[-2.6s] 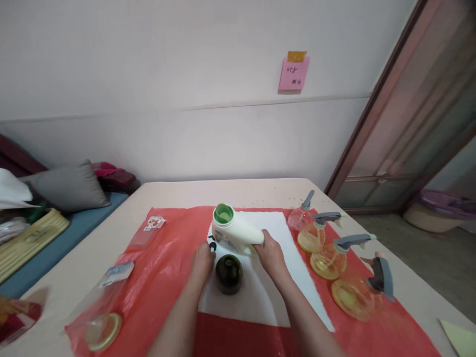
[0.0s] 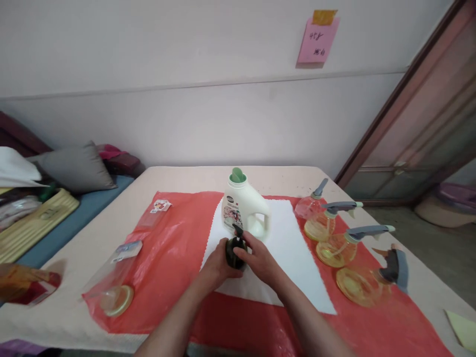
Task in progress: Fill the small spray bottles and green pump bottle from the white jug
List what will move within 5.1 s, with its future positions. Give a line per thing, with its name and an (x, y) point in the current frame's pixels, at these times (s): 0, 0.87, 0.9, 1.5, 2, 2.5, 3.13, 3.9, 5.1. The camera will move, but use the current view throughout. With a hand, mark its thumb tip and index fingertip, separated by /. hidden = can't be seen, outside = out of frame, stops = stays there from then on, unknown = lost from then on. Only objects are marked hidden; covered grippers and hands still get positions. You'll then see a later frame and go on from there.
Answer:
round dark green bottle: hidden (255, 249) (257, 250) (262, 254) (269, 255) (269, 255) (269, 255) (266, 254) (298, 248)
black pump head with tube: (239, 238) (264, 230) (267, 230) (275, 234) (284, 235) (285, 234) (281, 236) (277, 236) hidden
right hand: (238, 248)/(233, 236) (262, 236)/(257, 222) (261, 236)/(257, 223) (264, 238)/(268, 233) (272, 244)/(275, 230) (276, 247)/(271, 229) (270, 244)/(267, 231) (268, 241)/(264, 234) (313, 227)/(341, 215)

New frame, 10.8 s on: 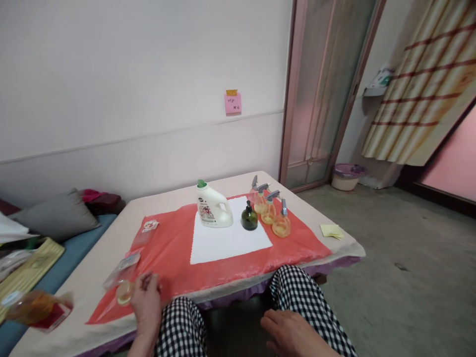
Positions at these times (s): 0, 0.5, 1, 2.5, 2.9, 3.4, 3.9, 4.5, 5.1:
white jug with green spout: (213, 206) (213, 206) (213, 206) (209, 191) (211, 196) stops
left hand: (156, 272)/(152, 273) (210, 245)/(208, 253) (223, 244)/(224, 243) (218, 247)/(217, 240) (220, 242)/(221, 240) (219, 228)/(213, 223) (220, 227)/(205, 217) stops
right hand: (274, 344)/(266, 333) (245, 285)/(249, 282) (226, 210)/(229, 200) (205, 210)/(213, 201) (224, 244)/(222, 239) (234, 219)/(232, 211) (235, 224)/(237, 205) (235, 223)/(240, 208) (234, 222)/(237, 208)

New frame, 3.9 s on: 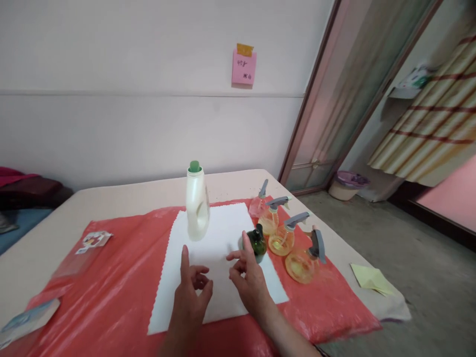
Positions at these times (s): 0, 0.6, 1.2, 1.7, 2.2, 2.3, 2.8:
round dark green bottle: (256, 245) (256, 245) (256, 245) (256, 245) (252, 248) (252, 247) (226, 281)
black pump head with tube: (259, 230) (259, 230) (259, 230) (259, 230) (259, 232) (260, 231) (238, 259)
left hand: (208, 276)/(182, 248) (205, 284)/(184, 249) (209, 280)/(187, 248) (206, 276)/(206, 265) (213, 305)/(218, 279) (213, 311)/(219, 283) (225, 298)/(213, 258)
right hand: (235, 270)/(241, 232) (235, 271)/(243, 233) (234, 267)/(237, 234) (261, 240)/(269, 238) (250, 234)/(256, 236) (249, 235)/(254, 234) (226, 265)/(226, 255)

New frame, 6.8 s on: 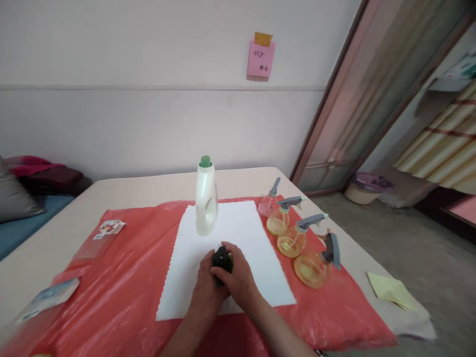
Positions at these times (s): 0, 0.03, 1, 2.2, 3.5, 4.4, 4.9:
round dark green bottle: (219, 269) (219, 269) hidden (224, 279) (224, 281) (230, 288) (230, 287)
black pump head with tube: (222, 257) (221, 256) (222, 270) (232, 256) (248, 245) (227, 262) (227, 263)
right hand: (216, 270)/(221, 246) (216, 269)/(221, 246) (208, 281)/(217, 266) (226, 270)/(227, 254) (244, 257)/(245, 242) (232, 279)/(225, 267) (232, 281)/(227, 270)

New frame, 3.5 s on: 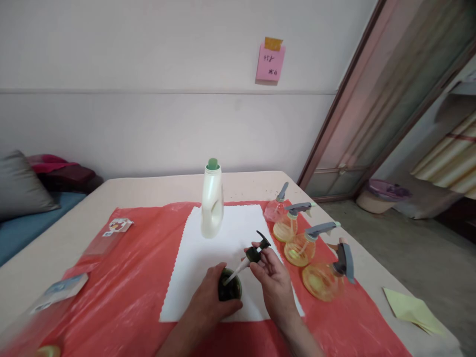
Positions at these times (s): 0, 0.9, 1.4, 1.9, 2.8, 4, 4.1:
white jug with green spout: (213, 200) (216, 200) (221, 204) (224, 213) (230, 233) stops
round dark green bottle: (229, 287) (236, 295) (236, 294) (231, 293) (223, 291) (196, 215) (197, 212)
black pump head with tube: (256, 251) (233, 267) (234, 268) (232, 268) (274, 240) (262, 257) (262, 256)
left hand: (236, 305)/(226, 265) (211, 196)/(206, 196) (206, 202)/(201, 197) unknown
right hand: (251, 263)/(252, 247) (238, 285)/(231, 273) (238, 287)/(233, 276) (234, 286)/(226, 268) (269, 246)/(271, 238) (269, 269)/(263, 263) (268, 269)/(263, 263)

